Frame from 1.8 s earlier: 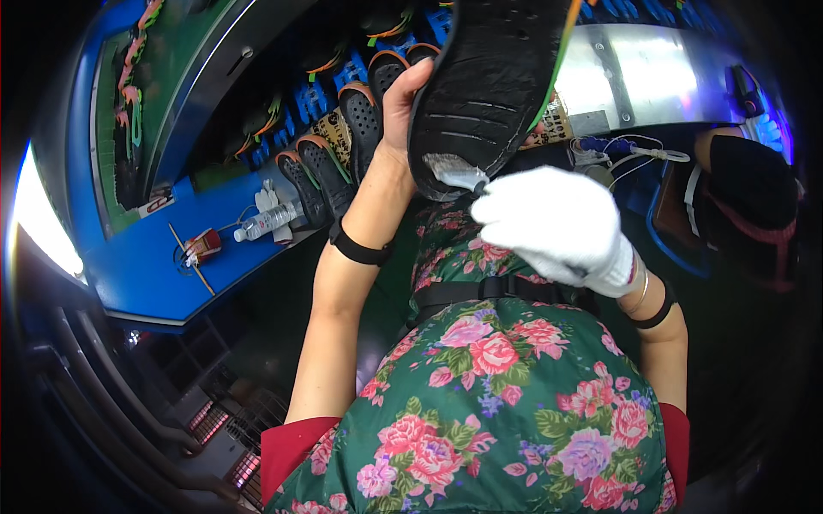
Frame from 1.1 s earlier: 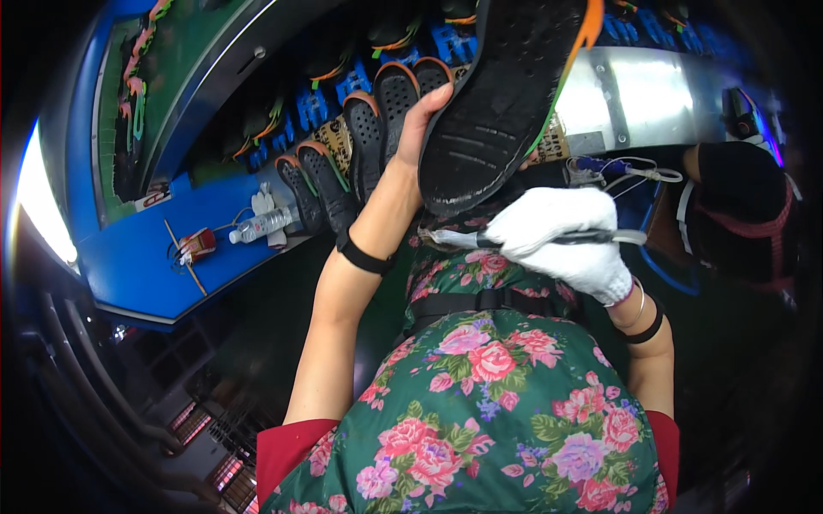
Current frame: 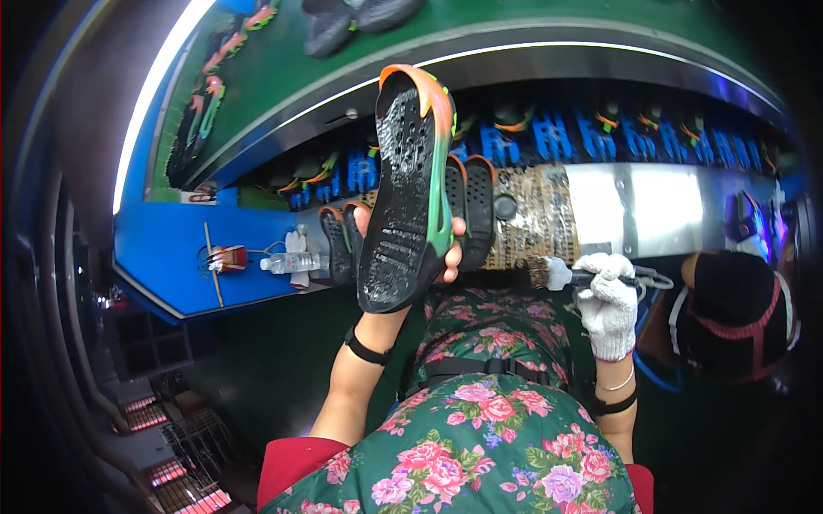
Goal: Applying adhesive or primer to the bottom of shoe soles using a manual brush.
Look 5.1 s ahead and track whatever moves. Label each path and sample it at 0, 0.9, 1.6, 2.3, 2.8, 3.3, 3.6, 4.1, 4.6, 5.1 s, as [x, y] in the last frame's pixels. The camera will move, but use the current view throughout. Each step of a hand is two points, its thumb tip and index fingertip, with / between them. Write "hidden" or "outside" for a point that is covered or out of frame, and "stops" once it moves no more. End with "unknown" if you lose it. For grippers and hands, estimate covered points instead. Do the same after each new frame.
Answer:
adhesive brush with feed tube: [572, 276] [504, 258] [547, 255] [500, 249] [506, 216] [475, 216] [486, 211] [494, 222] [477, 260] [497, 250]
black sole with orange-green trim: [406, 190] hidden [257, 19] stops
black sole with orange-green trim: [328, 27] hidden [289, 84] [481, 293] [492, 258] [498, 230] [497, 224] [492, 231] [478, 224] [472, 217]
left hand: [346, 210]/[437, 192] [217, 149]/[244, 114] [248, 152]/[239, 142] [438, 201]/[483, 218] [423, 230]/[507, 227] [432, 246]/[502, 224] [435, 240]/[506, 222] [437, 235]/[502, 217] [428, 233]/[502, 224] [402, 214]/[502, 212]
right hand: [596, 285]/[604, 275] [525, 259]/[526, 248] [567, 263]/[568, 250] [523, 271]/[521, 252] [526, 251]/[526, 232] [499, 288]/[485, 251] [515, 277]/[504, 242] [508, 281]/[502, 253] [494, 311]/[478, 294] [510, 300]/[499, 278]

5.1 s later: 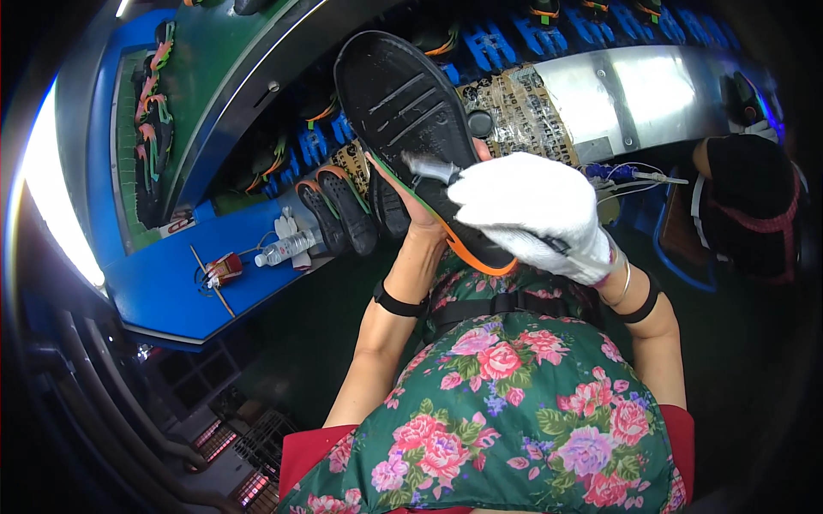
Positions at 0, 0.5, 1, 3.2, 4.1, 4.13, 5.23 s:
adhesive brush with feed tube: [455, 176] [455, 212] [467, 211] [486, 223] [485, 246] [486, 234] [518, 184]
black sole with orange-green trim: [418, 148] [401, 132] [386, 128] [399, 117] [497, 139] [498, 140] [488, 170]
left hand: [356, 167]/[461, 131] [334, 163]/[448, 118] [312, 170]/[425, 104] [316, 151]/[442, 100] [399, 105]/[515, 112] [404, 104]/[516, 115] [451, 171]/[484, 162]
right hand: [488, 228]/[466, 207] [486, 254]/[467, 244] [493, 258]/[485, 250] [514, 256]/[508, 245] [522, 287]/[502, 281] [520, 282]/[499, 278] [538, 222]/[524, 213]

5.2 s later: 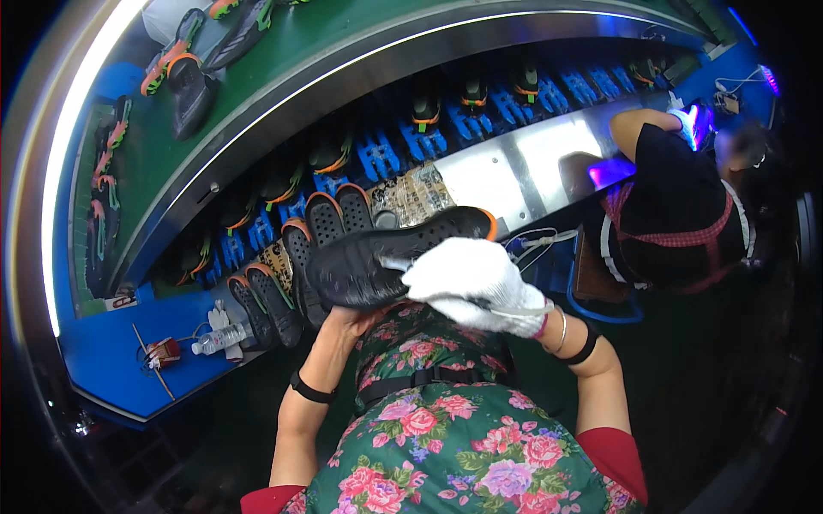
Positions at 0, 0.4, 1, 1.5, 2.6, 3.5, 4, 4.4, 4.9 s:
adhesive brush with feed tube: [414, 267] [424, 247] [391, 226] [406, 221] [381, 282] [387, 288] [382, 323] [388, 214] [391, 249]
black sole with orange-green trim: [396, 260] [405, 237] [408, 233] [381, 228] [345, 194] [389, 212] [401, 204] [368, 229] [128, 198]
left hand: [364, 263]/[392, 253] [347, 278]/[404, 244] [366, 261]/[424, 242] [346, 247]/[411, 229] [303, 213]/[396, 174] [326, 210]/[396, 192] [347, 208]/[392, 200] [333, 236]/[391, 225] [116, 239]/[140, 176]
right hand: [434, 296]/[420, 290] [445, 287]/[432, 278] [422, 278]/[394, 259] [428, 278]/[407, 260] [404, 324]/[390, 317] [419, 324]/[403, 320] [414, 333]/[409, 327] [419, 236]/[406, 229] [414, 251]/[409, 234]

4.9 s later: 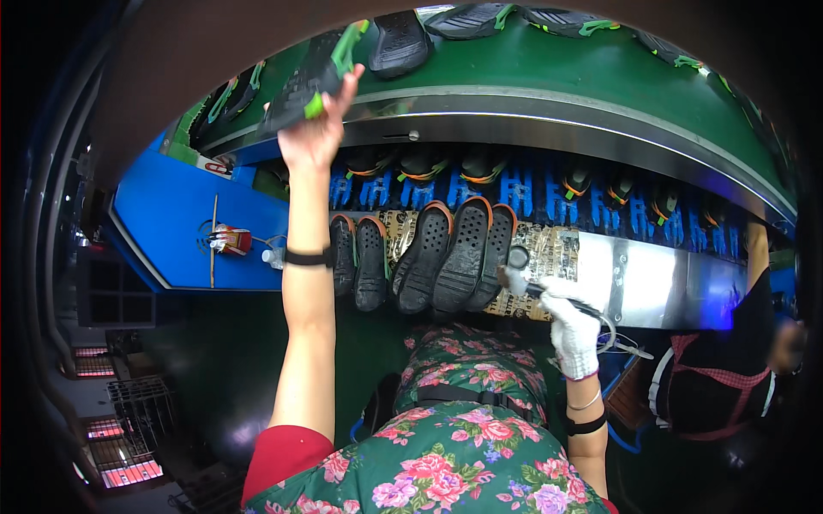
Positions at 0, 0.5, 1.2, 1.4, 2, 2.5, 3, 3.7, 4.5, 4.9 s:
adhesive brush with feed tube: [534, 290] [521, 292] [563, 309] [532, 309] [569, 288] [553, 278] [563, 272] [547, 295] [520, 329] [521, 335]
black sole with orange-green trim: [315, 80] [330, 58] stops
black sole with orange-green trim: [400, 42] [405, 48] [437, 298] [478, 332] [538, 309] [540, 296] [522, 285] [507, 275] [521, 258] [514, 249]
left hand: [271, 107]/[338, 69] [403, 74]/[392, 68] [395, 199]/[414, 204] [474, 240]/[494, 256] [487, 265]/[562, 281] [488, 270]/[555, 278] [476, 265]/[539, 271] [466, 254]/[521, 261] [459, 231]/[549, 262] [449, 228]/[546, 247]
right hand: [550, 303]/[555, 288] [535, 302]/[539, 289] [573, 331]/[580, 324] [547, 333]/[553, 317] [574, 325]/[578, 311] [553, 330]/[556, 304] [549, 337]/[556, 306] [536, 346]/[538, 326] [519, 365]/[519, 352] [520, 374]/[520, 364]

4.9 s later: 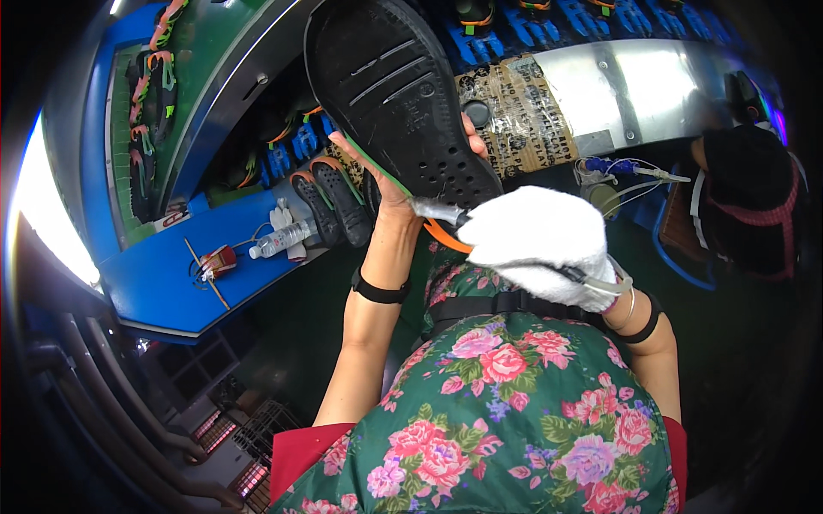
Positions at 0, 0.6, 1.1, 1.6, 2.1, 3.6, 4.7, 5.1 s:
adhesive brush with feed tube: [459, 216] [470, 214] [475, 212] [458, 217] [486, 201] [477, 240] [502, 171] [506, 88]
black sole with orange-green trim: [401, 118] [390, 109] [380, 100] [388, 91] [393, 89] [511, 133] [448, 139] [495, 156]
left hand: [320, 144]/[447, 91] [303, 152]/[433, 91] [332, 135]/[430, 90] [298, 135]/[433, 76] [313, 119]/[445, 76] [442, 88]/[509, 97] [377, 180]/[449, 136] [439, 167]/[506, 147]
right hand: [488, 264]/[468, 256] [497, 265]/[488, 256] [508, 257]/[494, 242] [492, 260]/[481, 252] [511, 238]/[510, 233] [521, 273]/[499, 261] [523, 226]/[508, 212] [524, 174]/[491, 157]

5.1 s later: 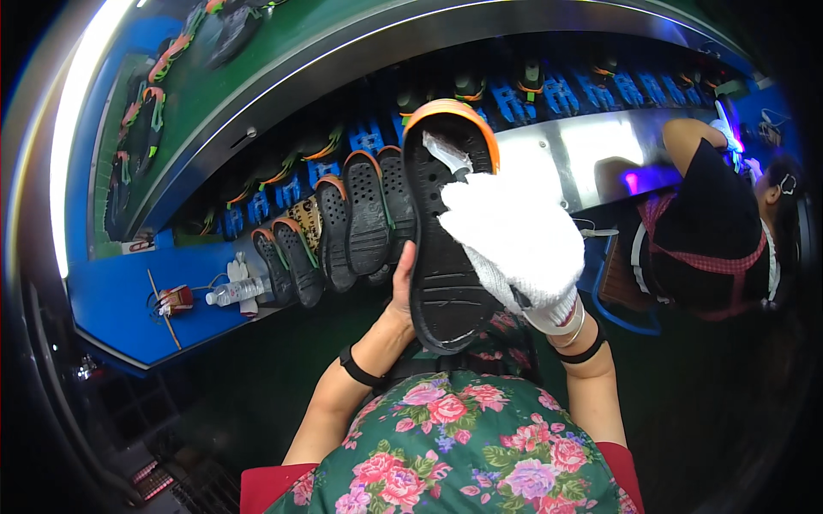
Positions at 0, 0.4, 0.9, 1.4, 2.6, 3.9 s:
adhesive brush with feed tube: [463, 171] [444, 192] [417, 228] [418, 230] [429, 276] [431, 234]
black sole with orange-green trim: [447, 229] [439, 216] [412, 194] [393, 168] [422, 185] [377, 212]
left hand: [399, 236]/[458, 221] [388, 234]/[456, 221] [368, 211]/[444, 196] [348, 187]/[444, 153] [349, 173]/[452, 154] [335, 229]/[402, 205]
right hand: [472, 241]/[447, 226] [463, 267]/[433, 238] [447, 270]/[432, 257] [439, 281]/[428, 272] [449, 319]/[433, 313] [458, 242]/[453, 233]

